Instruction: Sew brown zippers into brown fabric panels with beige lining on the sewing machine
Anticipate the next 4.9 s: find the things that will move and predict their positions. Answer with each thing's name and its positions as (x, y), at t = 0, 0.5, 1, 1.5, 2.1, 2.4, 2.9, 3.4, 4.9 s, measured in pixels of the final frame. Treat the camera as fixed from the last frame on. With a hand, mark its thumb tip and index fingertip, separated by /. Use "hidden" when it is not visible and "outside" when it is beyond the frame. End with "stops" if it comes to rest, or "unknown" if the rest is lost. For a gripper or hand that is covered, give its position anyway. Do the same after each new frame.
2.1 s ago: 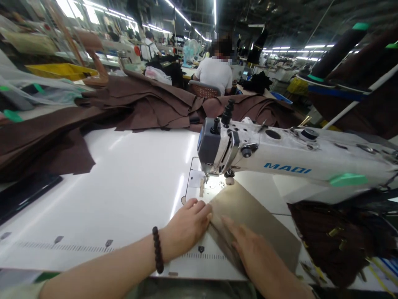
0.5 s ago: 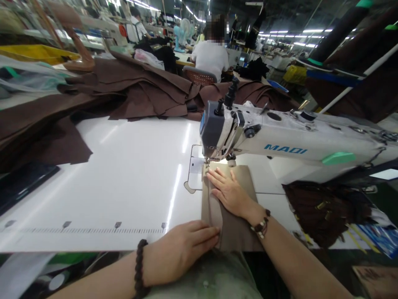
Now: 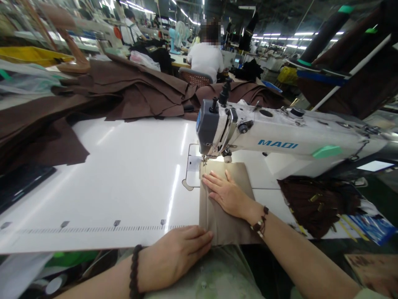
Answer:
beige lining piece: (227, 206) (228, 199) (230, 201) (228, 202) (231, 199) (228, 199) (233, 205) (235, 211) (233, 205)
brown zipper: hidden hidden hidden (306, 199) (210, 201) (209, 200) (212, 211) (211, 219) (211, 207)
left hand: (204, 254)/(220, 248) (205, 227)/(216, 219) (211, 234)/(225, 217) (211, 233)/(217, 217) (205, 230)/(205, 233) (207, 232)/(202, 236) (211, 244)/(207, 248) (209, 258)/(204, 264) (204, 181)/(206, 173)
right hand: (211, 195)/(202, 182) (224, 274)/(209, 254) (317, 200)/(309, 186) (323, 198)/(314, 187) (223, 217)/(207, 212) (222, 197)/(212, 192) (212, 189)/(207, 177) (213, 196)/(207, 183) (212, 185)/(205, 173)

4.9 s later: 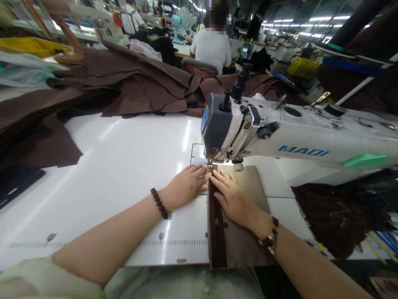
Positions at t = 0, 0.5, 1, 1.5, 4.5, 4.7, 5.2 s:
beige lining piece: (241, 216) (241, 214) (242, 212) (242, 215) (239, 184) (245, 193) (242, 212)
brown zipper: (216, 218) (217, 214) (217, 217) (216, 217) (213, 192) (214, 198) (216, 215)
brown fabric panel with slit: hidden hidden hidden hidden outside (120, 226) (139, 207)
left hand: (208, 187)/(211, 177) (215, 263)/(224, 251) (222, 269)/(227, 262) (219, 273)/(225, 259) (102, 179)/(113, 183) (174, 239)/(173, 197) (183, 282)/(196, 221)

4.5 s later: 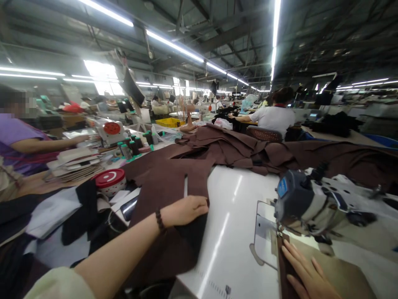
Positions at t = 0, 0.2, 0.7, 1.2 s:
beige lining piece: (330, 278) outside outside outside
brown zipper: (285, 270) (287, 279) outside outside
brown fabric panel with slit: (171, 212) (206, 250) (219, 240) (233, 222)
left hand: (208, 207)/(208, 211) (247, 296)/(243, 247) outside/(267, 293) (272, 276)/(279, 258)
right hand: (289, 273)/(280, 248) (289, 271)/(279, 246) (293, 273)/(283, 244) (300, 276)/(282, 245)

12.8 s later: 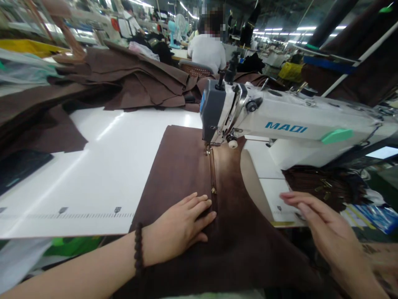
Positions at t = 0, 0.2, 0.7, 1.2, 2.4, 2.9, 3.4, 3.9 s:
beige lining piece: (250, 181) (251, 178) (253, 177) (251, 176) (245, 161) (245, 159) (244, 157) (245, 156)
brown zipper: (213, 179) (212, 181) (214, 178) (214, 178) (211, 160) (210, 158) stops
brown fabric panel with slit: (202, 212) (201, 206) (199, 201) (200, 198) (193, 179) (193, 167) (195, 162) (195, 160)
left hand: (210, 240)/(216, 217) (209, 240)/(216, 217) (219, 243)/(220, 215) (216, 238)/(219, 214) (207, 192)/(213, 180) (206, 179)/(212, 172) (206, 179)/(210, 172) (210, 189)/(214, 172)

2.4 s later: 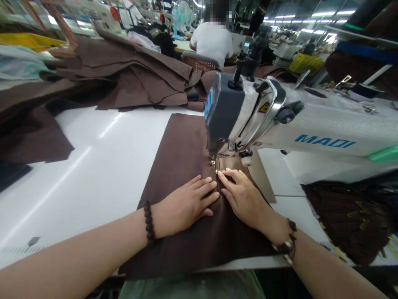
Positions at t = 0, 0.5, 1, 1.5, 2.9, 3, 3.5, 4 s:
beige lining piece: (259, 174) (259, 172) (258, 168) (259, 168) (258, 167) (258, 166) (257, 164) (256, 163)
brown zipper: (218, 171) (216, 168) (215, 165) (217, 166) (216, 163) (215, 162) hidden hidden
brown fabric panel with slit: (196, 195) (196, 180) (198, 173) (198, 171) (196, 162) (195, 161) (194, 156) (194, 155)
left hand: (213, 213)/(219, 197) (211, 196)/(218, 186) (211, 195)/(216, 186) (216, 209)/(221, 188) (213, 195)/(218, 178) (214, 192)/(219, 175) (214, 183)/(217, 169) (214, 183)/(218, 170)
right hand: (225, 188)/(217, 174) (223, 179)/(216, 165) (227, 178)/(217, 170) (225, 180)/(217, 175) (223, 173)/(217, 165) (223, 171)/(217, 163) (222, 165)/(218, 162) (222, 167)/(217, 161)

